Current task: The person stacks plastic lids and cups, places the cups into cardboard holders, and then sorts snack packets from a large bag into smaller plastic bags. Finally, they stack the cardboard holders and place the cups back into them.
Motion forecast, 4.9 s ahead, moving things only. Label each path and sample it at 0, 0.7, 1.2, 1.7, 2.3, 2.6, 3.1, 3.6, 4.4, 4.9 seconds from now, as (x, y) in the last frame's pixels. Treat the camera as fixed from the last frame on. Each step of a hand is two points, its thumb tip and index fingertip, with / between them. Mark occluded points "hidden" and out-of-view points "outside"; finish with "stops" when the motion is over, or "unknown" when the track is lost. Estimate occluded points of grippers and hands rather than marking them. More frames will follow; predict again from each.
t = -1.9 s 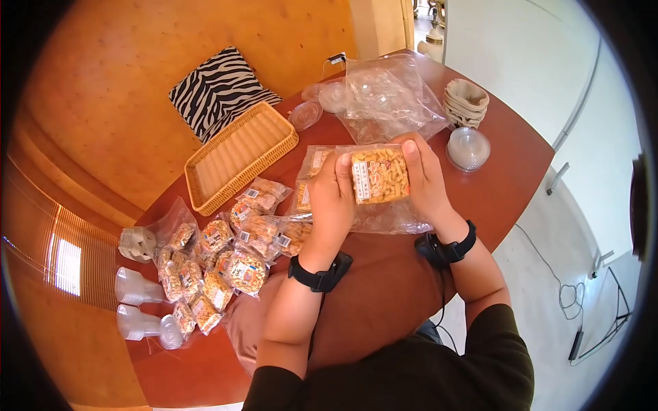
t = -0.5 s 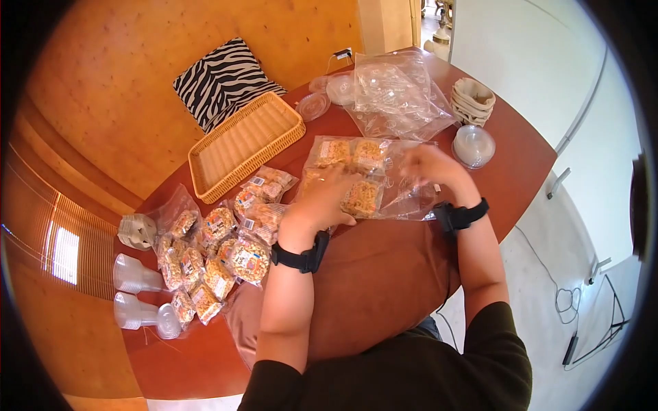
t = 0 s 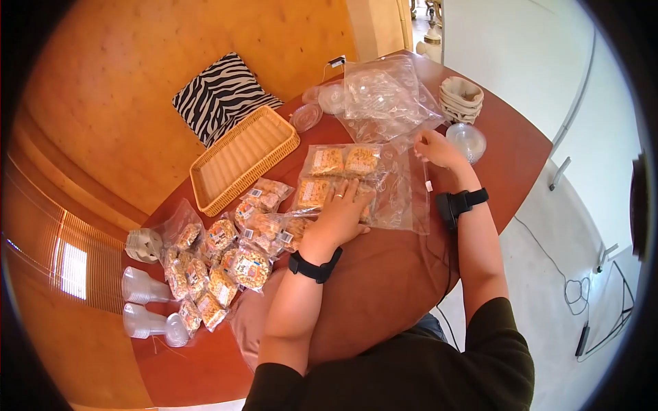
clear zip bag of yellow snack packets: (362, 187) (374, 184) (361, 156) (344, 150) (354, 172) (357, 170) (357, 169) (357, 169) (361, 185) (362, 191)
square yellow snack packet: (360, 202) (356, 204) (355, 182) (352, 168) (376, 165) (375, 164) (376, 165) (376, 164) (377, 175) (377, 174)
left hand: (364, 231)/(373, 191) (386, 153)/(388, 144) (353, 122)/(349, 122) (331, 118)/(322, 124) (331, 146)/(318, 170) (328, 144)/(325, 152) (324, 137)/(329, 141) (318, 141)/(307, 136) (329, 177)/(329, 155) (330, 178)/(323, 162)
right hand: (414, 146)/(415, 141) (415, 133)/(413, 134) (419, 118)/(397, 145) (379, 170)/(387, 155) (395, 148)/(397, 148) (382, 144)/(389, 152) (382, 140)/(383, 138) (388, 138)/(394, 119) (387, 170)/(379, 143) (391, 175)/(393, 159)

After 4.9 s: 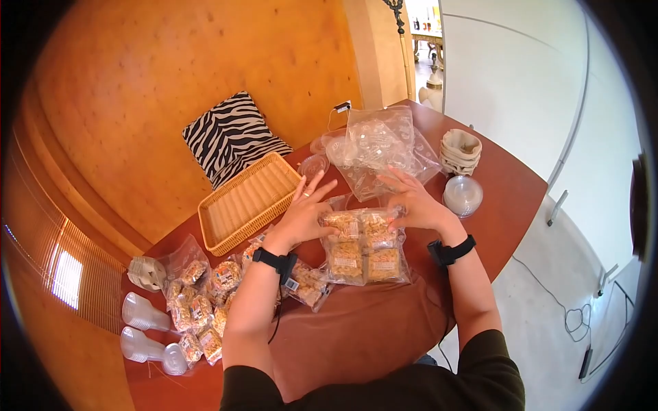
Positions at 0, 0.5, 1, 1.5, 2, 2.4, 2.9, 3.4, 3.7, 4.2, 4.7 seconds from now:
clear zip bag of yellow snack packets: (365, 245) (365, 244) (367, 239) (356, 250) (359, 256) (355, 254) (265, 228) (209, 212) (212, 217) (203, 230) (203, 230)
square yellow snack packet: (379, 229) (380, 229) (381, 222) (379, 223) (378, 222) (379, 223) (309, 186) (240, 187) (242, 195) (239, 200) (239, 200)
left hand: (336, 231)/(330, 216) (333, 223)/(324, 218) (345, 224)/(329, 190) (358, 265)/(348, 223) (324, 226)/(324, 228) (339, 234)/(334, 228) (274, 201)/(281, 203) (216, 206)/(210, 202) (240, 225)/(234, 213) (245, 243)/(236, 223) (244, 295)/(236, 251)
right hand: (393, 230)/(395, 214) (391, 222)/(397, 208) (397, 219)/(399, 191) (387, 264)/(369, 220) (393, 221)/(394, 216) (391, 231)/(393, 226) (329, 196)/(330, 183) (247, 186)/(249, 188) (262, 194)/(267, 188) (271, 224)/(266, 206) (372, 190)/(373, 177)

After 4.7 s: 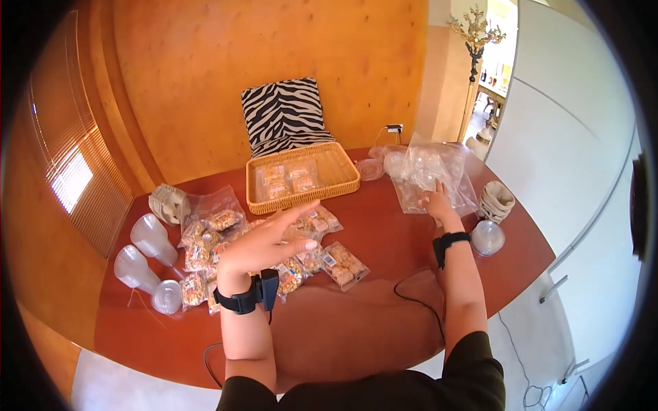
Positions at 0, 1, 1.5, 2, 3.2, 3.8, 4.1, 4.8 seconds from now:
clear printed zip bag: (436, 175) (336, 177) (336, 179) (336, 180) (356, 195) (356, 195) (356, 195) (379, 195)
snack packet with pink label: (342, 266) (342, 266) (342, 266) (342, 266) (342, 265) (355, 243) (360, 223) (395, 198)
left hand: (317, 246)/(313, 206) (317, 207)/(316, 183) (273, 200)/(275, 191) (267, 197)/(267, 192) (306, 261)/(309, 230) (340, 238)/(332, 212) (341, 211)/(334, 207) (358, 213)/(350, 215)
right hand: (418, 206)/(421, 196) (376, 197)/(381, 170) (395, 186)/(395, 181) (407, 176)/(406, 176) (347, 279)/(346, 245) (365, 245)/(356, 230) (372, 216)/(368, 203) (410, 201)/(415, 194)

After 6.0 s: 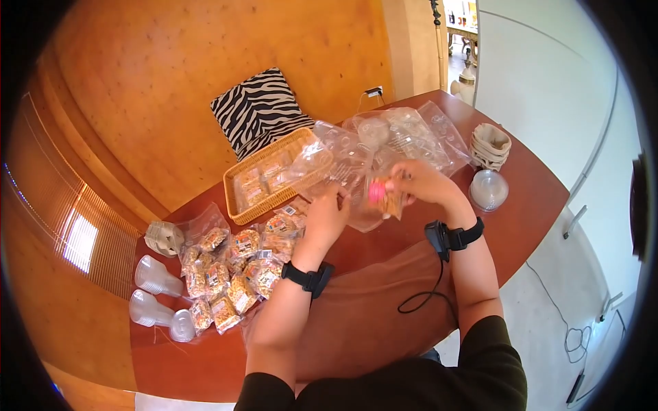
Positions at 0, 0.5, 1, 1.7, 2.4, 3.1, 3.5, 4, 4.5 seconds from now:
clear printed zip bag: (341, 173) (362, 202) (363, 214) (359, 219) (371, 221) (371, 221) (371, 221) (376, 218) (371, 211)
snack packet with pink label: (383, 195) (367, 214) (339, 227) (344, 236) (336, 232) stops
snack packet with pink label: (295, 213) (295, 213) (295, 213) (295, 213) (300, 216) (304, 188) (345, 199) (437, 188) (430, 195)
left hand: (348, 198)/(343, 198) (402, 242)/(401, 229) (322, 224)/(311, 199) (337, 240)/(346, 224) (310, 223)/(310, 210) (283, 191)/(286, 181) (335, 197)/(334, 186) (335, 246)/(340, 221) (333, 248)/(340, 222)
right hand: (387, 185)/(394, 185) (389, 206)/(379, 200) (360, 223)/(356, 214) (373, 233)/(355, 219) (393, 206)/(386, 186) (376, 208)/(375, 180) (357, 201)/(359, 172) (448, 182)/(446, 164) (435, 185)/(438, 179)

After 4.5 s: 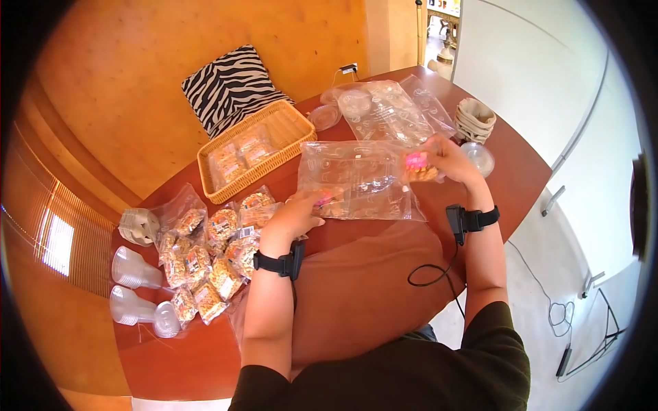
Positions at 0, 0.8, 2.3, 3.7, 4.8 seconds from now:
clear printed zip bag: (360, 181) (359, 182) (353, 197) (341, 204) (364, 198)
snack packet with pink label: (327, 202) (327, 202) (342, 229) (340, 236) (340, 236)
snack packet with pink label: (419, 164) (427, 164) (332, 196) (324, 204) (324, 204)
snack packet with pink label: (257, 219) (257, 219) (257, 219) (254, 204) (417, 124)
left hand: (319, 222)/(325, 194) (316, 222)/(316, 190) (328, 228)/(326, 181) (257, 204)/(263, 180) (321, 227)/(322, 185)
right hand: (424, 154)/(426, 149) (433, 155)/(435, 151) (348, 191)/(335, 176) (344, 194)/(338, 172) (425, 117)/(433, 110)

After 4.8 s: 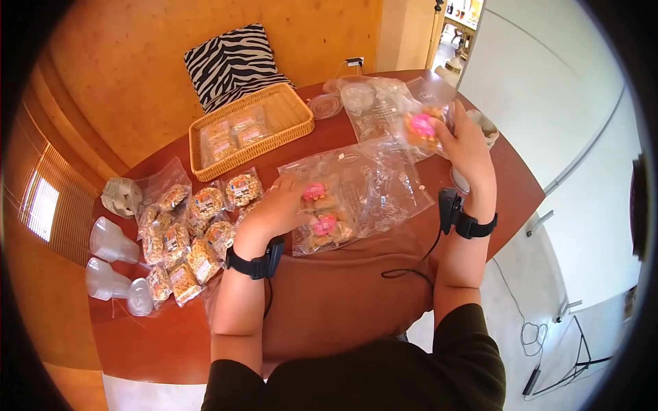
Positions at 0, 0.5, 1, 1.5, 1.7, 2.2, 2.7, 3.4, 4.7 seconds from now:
clear printed zip bag: (357, 195) (346, 194) (338, 196) (333, 198) (335, 199) (330, 201) (341, 200) (340, 200) (360, 206)
snack packet with pink label: (424, 127) (372, 165) (326, 168) (315, 174) (312, 176) (301, 181) (314, 179) (314, 175) hidden
left hand: (308, 219)/(315, 175) (303, 232)/(315, 186) (297, 230)/(308, 186) (293, 215)/(290, 171) (294, 213)/(291, 169) (294, 214)/(295, 170) (312, 207)/(308, 166) (313, 217)/(304, 174) (337, 209)/(340, 179)
right hand: (433, 122)/(442, 116) (380, 153)/(371, 153) (334, 162)/(324, 163) (331, 178)/(323, 178) (325, 178)/(320, 180) (316, 186)/(310, 172) (347, 193)/(342, 187) (347, 201)/(337, 194) (434, 219)/(424, 207)

